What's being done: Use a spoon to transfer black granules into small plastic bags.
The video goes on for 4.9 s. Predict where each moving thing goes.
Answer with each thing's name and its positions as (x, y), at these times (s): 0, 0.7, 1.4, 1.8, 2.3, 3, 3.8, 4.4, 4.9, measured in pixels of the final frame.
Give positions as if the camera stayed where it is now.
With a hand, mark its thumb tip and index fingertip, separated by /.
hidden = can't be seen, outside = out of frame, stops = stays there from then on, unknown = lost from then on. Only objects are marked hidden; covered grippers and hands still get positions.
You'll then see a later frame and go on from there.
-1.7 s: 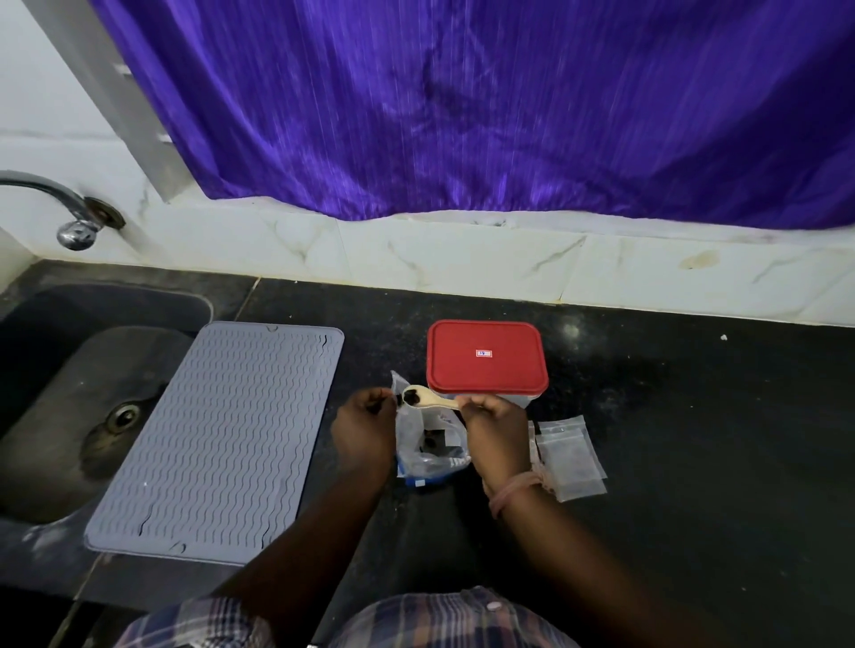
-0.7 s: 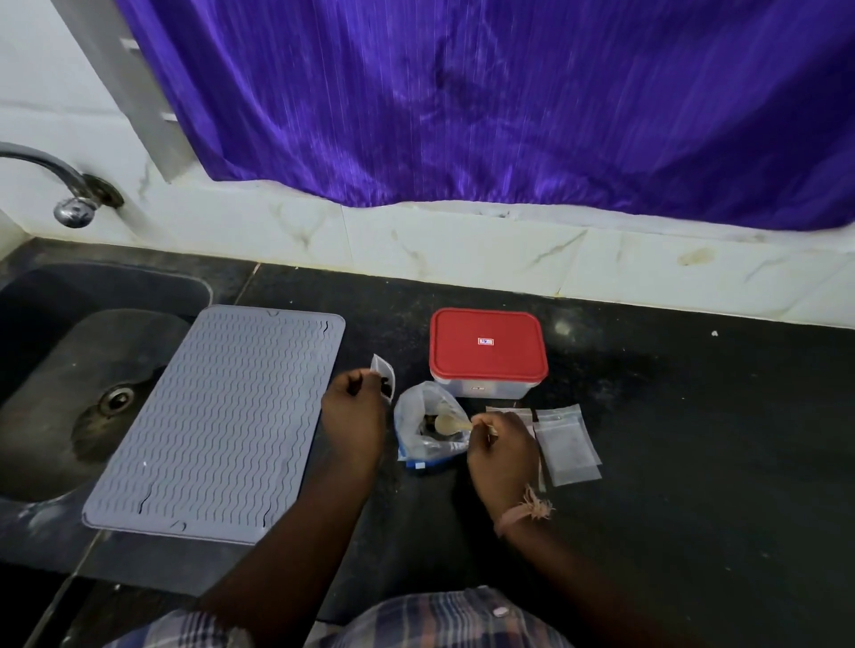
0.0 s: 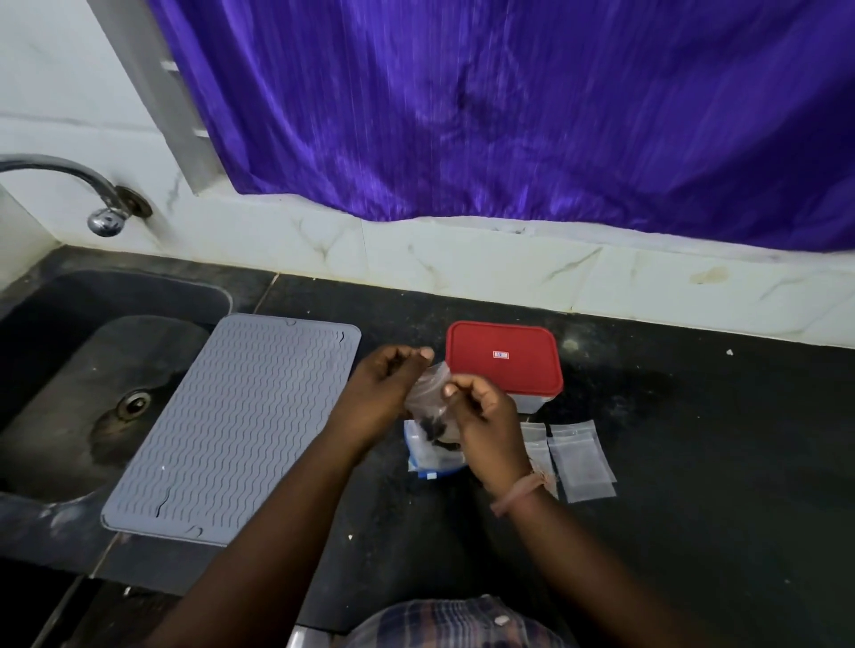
small clear zip bag: (430, 402) (462, 380) (466, 386) (473, 397) (528, 448) (566, 526) (571, 490) hidden hidden
small clear zip bag: (581, 462) (581, 462) (581, 462) (581, 462) (581, 462) (581, 462) (581, 462) (546, 464) (502, 437)
left hand: (428, 351)/(432, 363) (437, 372)/(442, 363) (451, 372)/(459, 376) (470, 380)/(475, 379) (493, 419)/(497, 426) (535, 494)/(541, 499) (539, 480)/(521, 459) (556, 426)/(546, 424) (500, 422)/(506, 419)
right hand: (451, 389)/(443, 382) (470, 386)/(465, 378) (477, 373)/(467, 374) (485, 381)/(479, 382) (528, 428)/(522, 422) (550, 499)/(553, 505) (588, 485)/(591, 471) (572, 472)/(559, 457) (508, 430)/(514, 420)

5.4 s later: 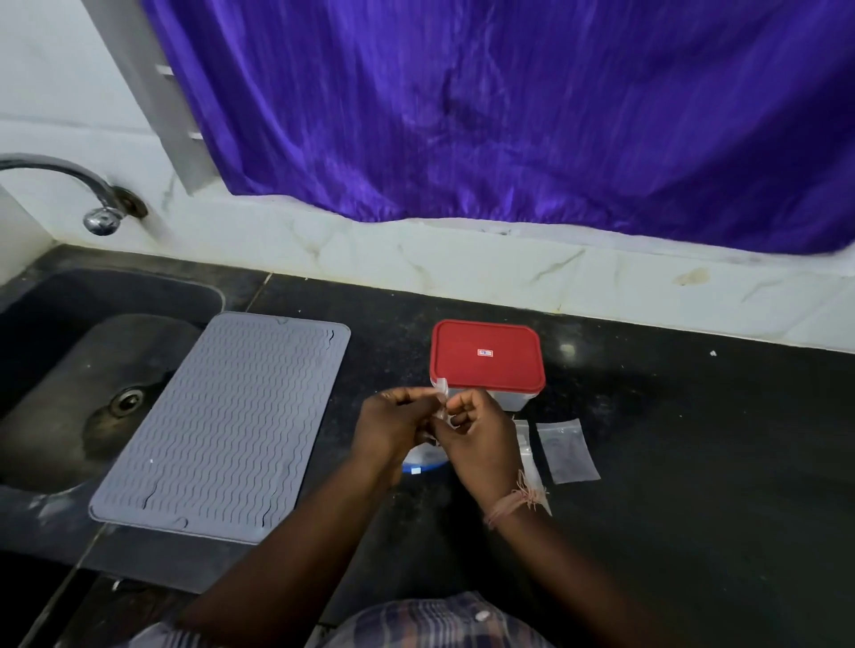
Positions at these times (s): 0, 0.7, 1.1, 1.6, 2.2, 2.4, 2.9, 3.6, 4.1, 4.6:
small wooden spoon: hidden hidden hidden (444, 433) (444, 437) (437, 432) (435, 424) (418, 417) (437, 429) (441, 423)
open plastic packet of black granules with blue trim: (423, 457) (423, 457) (423, 457) (432, 427) (433, 424) (432, 410) (419, 406) (425, 400) (434, 403) (429, 398)
small clear zip bag: (441, 402) (448, 407) (414, 392) (391, 426) (393, 399) (393, 375) (378, 382) (384, 367) (401, 378) (390, 378)
left hand: (438, 403)/(442, 403) (428, 419)/(433, 412) (392, 376)/(401, 379) (400, 436)/(410, 427) (392, 413)/(388, 419) (381, 402)/(376, 391) (371, 403)/(366, 395) (375, 394)/(375, 378) (381, 402)/(382, 395) (384, 404)/(379, 393)
right hand: (433, 422)/(444, 412) (460, 404)/(457, 396) (428, 404)/(415, 383) (459, 428)/(463, 429) (461, 432)/(454, 431) (460, 440)/(452, 437) (452, 436)/(447, 439) (440, 446)/(428, 425) (454, 461)/(447, 435) (456, 444)/(453, 424)

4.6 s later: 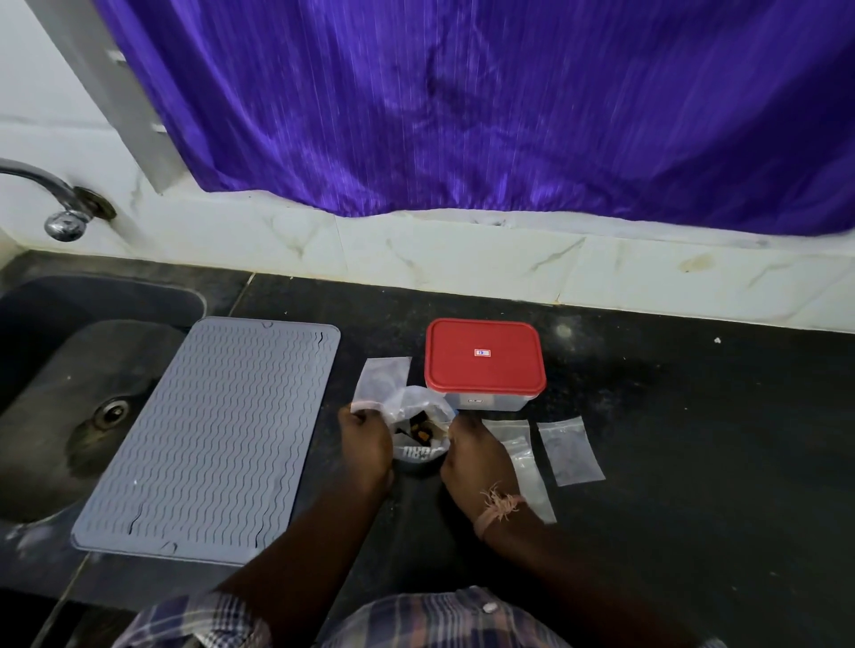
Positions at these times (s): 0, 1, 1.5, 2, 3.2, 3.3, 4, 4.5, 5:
small wooden spoon: (436, 430) (439, 440) (431, 447) (446, 440) (461, 436) (448, 429) (449, 431) (450, 432) (449, 439)
open plastic packet of black granules with blue trim: (418, 425) (406, 452) (406, 452) (406, 452) (406, 452) (406, 452) (406, 452) (406, 452) (417, 464)
small clear zip bag: (381, 383) (350, 381) (366, 405) (371, 407) (393, 409) (395, 409) (402, 416) (383, 424) (395, 419)
left hand: (375, 412)/(369, 400) (341, 384)/(332, 365) (356, 394)/(356, 384) (359, 398)/(361, 391) (376, 402)/(382, 412) (377, 406)/(384, 413) (397, 416)/(404, 416) (364, 433)/(376, 451) (387, 437)/(399, 437)
right hand: (453, 452)/(449, 429) (469, 447)/(459, 447) (459, 452)/(450, 454) (476, 449)/(465, 448) (498, 442)/(490, 453) (488, 437)/(478, 444) (417, 423)/(413, 422) (477, 434)/(470, 436) (464, 479)/(459, 466)

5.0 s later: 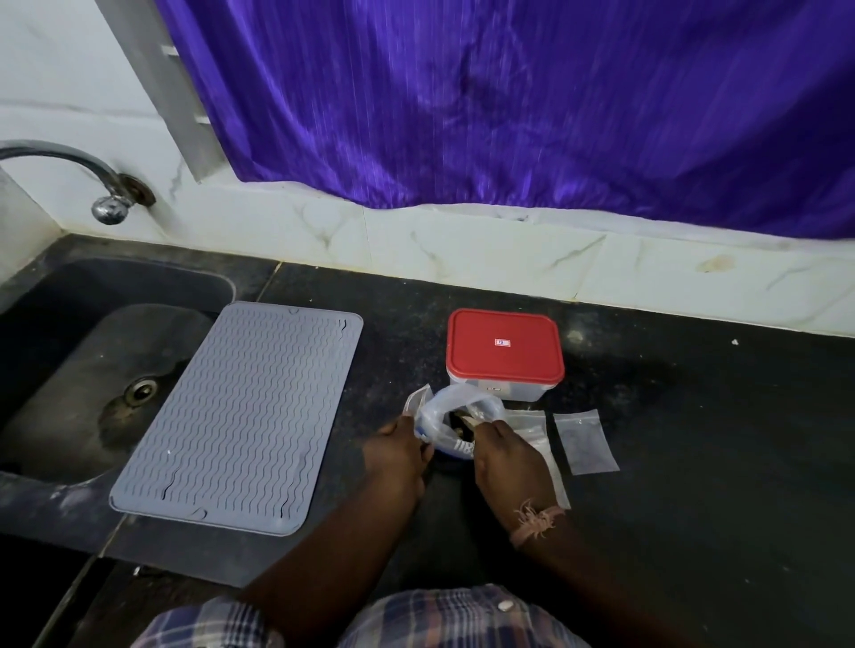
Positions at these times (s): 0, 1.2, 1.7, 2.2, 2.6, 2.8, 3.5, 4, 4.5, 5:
small wooden spoon: (469, 422) (477, 437) (476, 433) (491, 427) (505, 417) (476, 398) (485, 389) (491, 383) hidden hidden
open plastic packet of black granules with blue trim: (457, 420) (472, 414) (465, 412) (458, 410) (458, 410) (458, 410) (458, 410) (458, 410) (469, 413) (449, 404)
small clear zip bag: (417, 402) (441, 392) (425, 380) (408, 368) (425, 381) (429, 381) (432, 381) (423, 382) (431, 371) (415, 366)
left hand: (409, 419)/(419, 420) (436, 403)/(443, 410) unknown
right hand: (483, 461)/(478, 447) (484, 442)/(477, 440) (496, 449)/(491, 447) (521, 449)/(514, 447) (536, 443)/(531, 438) (506, 416)/(501, 413) (443, 398)/(441, 396) (518, 393)/(513, 389) (479, 415)/(471, 409) (467, 424)/(459, 413)

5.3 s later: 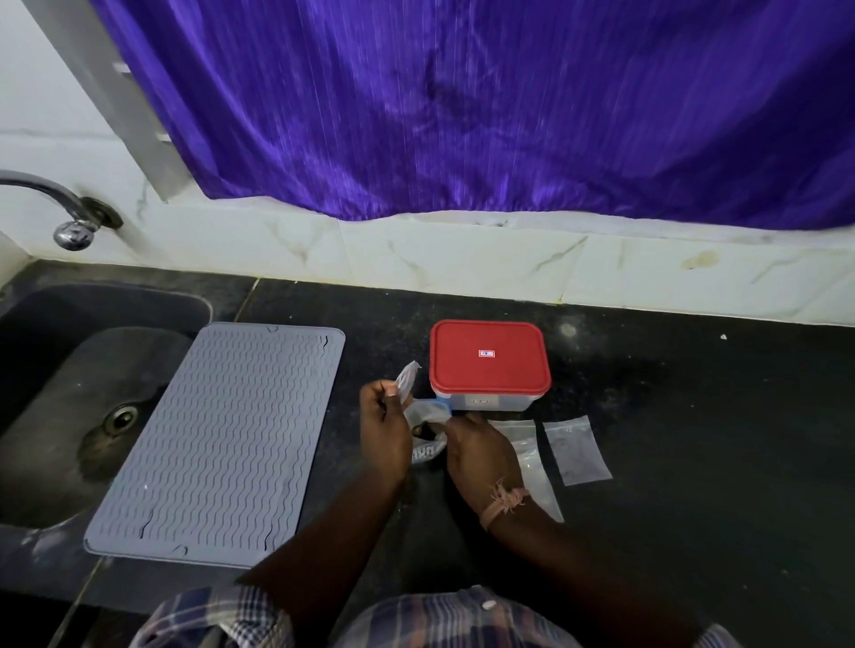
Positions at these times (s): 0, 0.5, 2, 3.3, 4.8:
small wooden spoon: hidden (442, 433) (424, 404) (437, 441) (452, 434)
small clear zip bag: (406, 381) (399, 377) (388, 395) (384, 395) (614, 546)
left hand: (393, 389)/(399, 384) (389, 388)/(395, 383) (392, 403)/(393, 396) (384, 392)/(386, 387) (546, 468)/(542, 470)
right hand: (452, 440)/(446, 439) (460, 436)/(450, 436) (449, 408)/(441, 413) (449, 441)/(449, 444) (559, 471)/(553, 477)

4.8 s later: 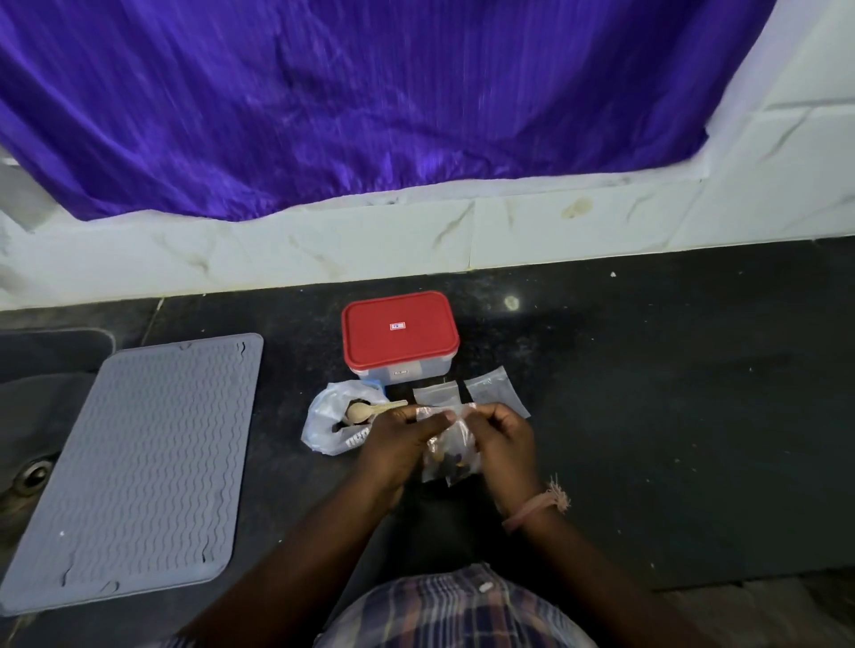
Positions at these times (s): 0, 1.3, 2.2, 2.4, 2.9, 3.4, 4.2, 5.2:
small clear zip bag: (449, 444) (479, 428) (379, 430) stops
small clear zip bag: (497, 393) (490, 390) (385, 396) (364, 389) (379, 410) (362, 411) (282, 417) (309, 368)
left hand: (452, 415)/(452, 418) (462, 425)/(432, 414) (375, 401)/(379, 396) (363, 400)/(365, 394) (358, 416)/(364, 417) (359, 411)/(359, 392) (288, 430)/(298, 437) (297, 390)/(312, 388)
right hand: (468, 415)/(462, 422) (498, 423)/(494, 419) (399, 414)/(398, 404) (360, 411)/(362, 401) (394, 413)/(398, 410) (376, 410)/(369, 403) (375, 411)/(385, 402) (336, 414)/(334, 417)

